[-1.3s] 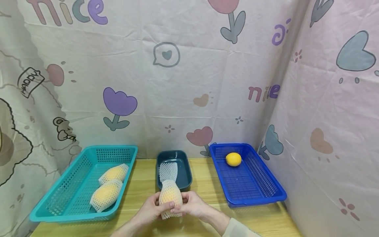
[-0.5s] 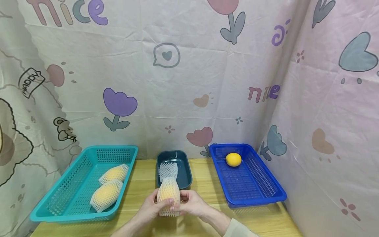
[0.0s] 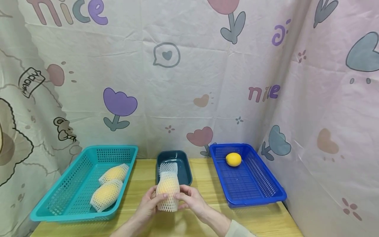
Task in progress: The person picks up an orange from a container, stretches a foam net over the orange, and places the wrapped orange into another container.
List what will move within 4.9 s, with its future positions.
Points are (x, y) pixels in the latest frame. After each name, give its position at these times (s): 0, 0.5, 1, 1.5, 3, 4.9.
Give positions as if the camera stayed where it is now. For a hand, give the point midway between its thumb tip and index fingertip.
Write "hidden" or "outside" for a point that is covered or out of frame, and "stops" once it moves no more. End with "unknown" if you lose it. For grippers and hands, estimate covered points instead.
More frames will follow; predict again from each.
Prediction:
orange wrapped in white foam net: (168, 191) (170, 191) (171, 192) (168, 192) (125, 173) hidden
left hand: (162, 192) (162, 192) (165, 193) (164, 193) (121, 171) unknown
right hand: (169, 195) (169, 195) (169, 195) (169, 195) (205, 194) (230, 204)

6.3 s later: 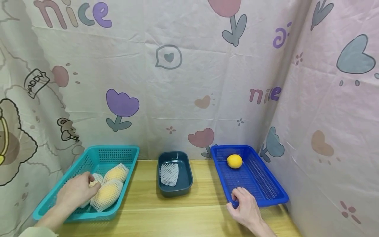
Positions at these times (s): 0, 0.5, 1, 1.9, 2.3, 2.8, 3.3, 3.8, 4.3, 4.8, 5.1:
left hand: (90, 186) (102, 193) (105, 203) (111, 210) stops
right hand: (230, 206) (230, 206) (230, 205) (230, 190) (236, 172) (238, 162) (237, 161) (231, 161) (231, 164) (232, 168) unknown

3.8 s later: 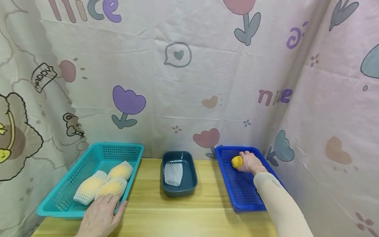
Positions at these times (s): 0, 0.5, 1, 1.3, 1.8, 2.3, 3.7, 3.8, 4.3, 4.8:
orange: (239, 163) (239, 164) (239, 168) (240, 167) (243, 166) (239, 158) (212, 172) (208, 176) (193, 195) (186, 205)

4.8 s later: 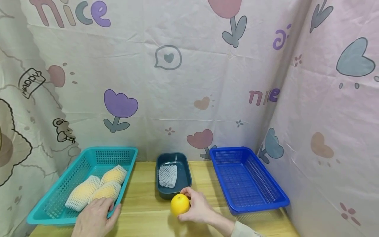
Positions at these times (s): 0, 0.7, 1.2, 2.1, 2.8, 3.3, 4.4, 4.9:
orange: (180, 205) (178, 213) (178, 213) (178, 213) (178, 212) (177, 212) (175, 212) (174, 213)
left hand: (108, 212) (108, 213) (114, 211) (153, 213) (169, 211) stops
right hand: (174, 210) (173, 218) (173, 217) (173, 217) (173, 217) (173, 216) (179, 196) (175, 182)

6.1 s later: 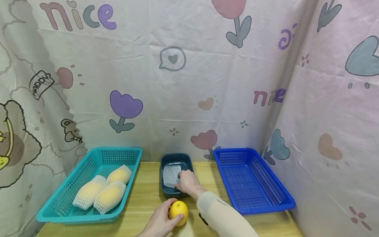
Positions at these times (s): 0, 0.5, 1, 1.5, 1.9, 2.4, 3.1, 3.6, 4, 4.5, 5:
white foam net: (172, 176) (172, 175) (172, 174) (174, 169) (170, 169) (164, 168) (165, 177) (171, 183) (171, 184) (169, 187) (173, 195)
left hand: (177, 210) (177, 209) (177, 210) (177, 207) (176, 199) (165, 185) (165, 183) (165, 183) (167, 185) (168, 188) (163, 192)
right hand: (172, 184) (173, 185) (175, 179) (181, 169) (181, 168) (176, 172) (175, 179) (174, 182) (173, 184) (176, 185) (175, 188)

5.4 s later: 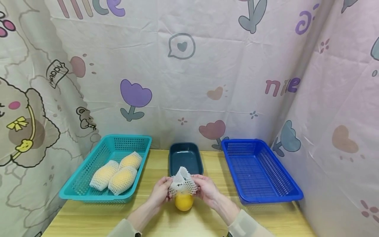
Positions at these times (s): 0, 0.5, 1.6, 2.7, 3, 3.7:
white foam net: (183, 182) (182, 184) (183, 192) (184, 196) stops
left hand: (168, 182) (166, 187) (169, 195) (169, 198) (170, 198) (166, 195)
right hand: (185, 180) (186, 185) (187, 196) (190, 202) (191, 202) (192, 198)

